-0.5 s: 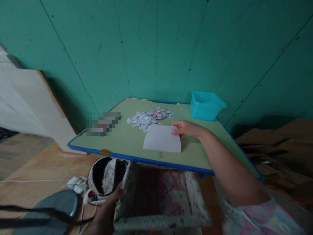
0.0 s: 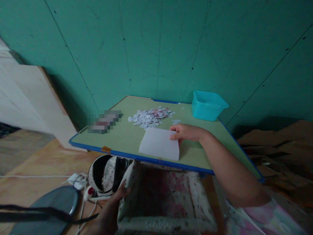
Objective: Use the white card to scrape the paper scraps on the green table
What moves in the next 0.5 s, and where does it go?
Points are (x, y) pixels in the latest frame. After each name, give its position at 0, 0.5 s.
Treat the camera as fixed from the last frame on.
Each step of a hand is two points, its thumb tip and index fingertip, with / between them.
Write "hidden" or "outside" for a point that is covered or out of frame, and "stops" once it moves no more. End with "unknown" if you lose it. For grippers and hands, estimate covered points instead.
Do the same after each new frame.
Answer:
white card: (159, 144) (158, 135)
right hand: (171, 139)/(171, 138) (170, 131)/(166, 128)

